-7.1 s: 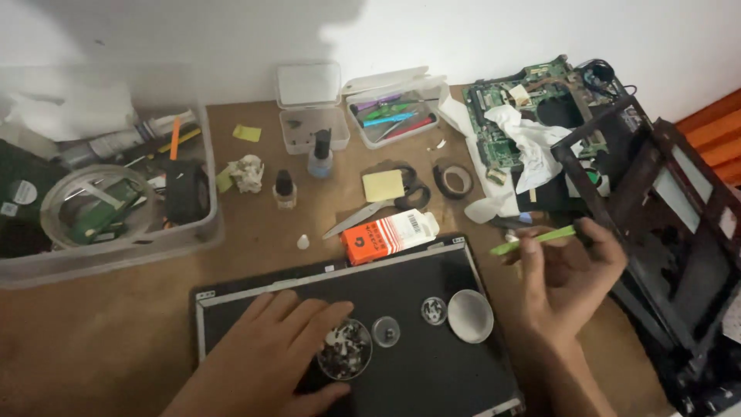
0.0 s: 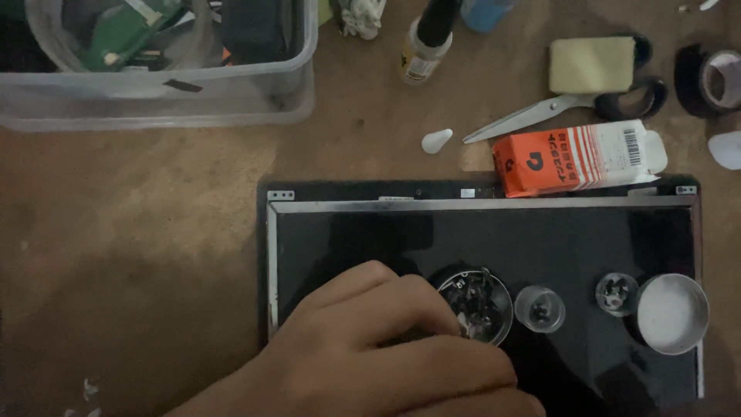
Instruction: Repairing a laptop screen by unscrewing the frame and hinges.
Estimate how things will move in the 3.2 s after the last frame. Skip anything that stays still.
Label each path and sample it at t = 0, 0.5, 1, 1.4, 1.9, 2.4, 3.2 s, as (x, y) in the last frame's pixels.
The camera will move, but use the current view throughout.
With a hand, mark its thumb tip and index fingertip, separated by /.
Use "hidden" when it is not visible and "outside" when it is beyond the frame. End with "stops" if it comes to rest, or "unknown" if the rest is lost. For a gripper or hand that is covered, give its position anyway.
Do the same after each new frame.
green precision screwdriver: hidden hidden (651, 370) (169, 139) (106, 157) (131, 160) (164, 150)
left hand: (504, 395)/(531, 399) outside (455, 390)/(454, 367) (206, 226)/(190, 186) (132, 219)/(172, 190) (135, 217)/(174, 188) (151, 222)/(162, 193)

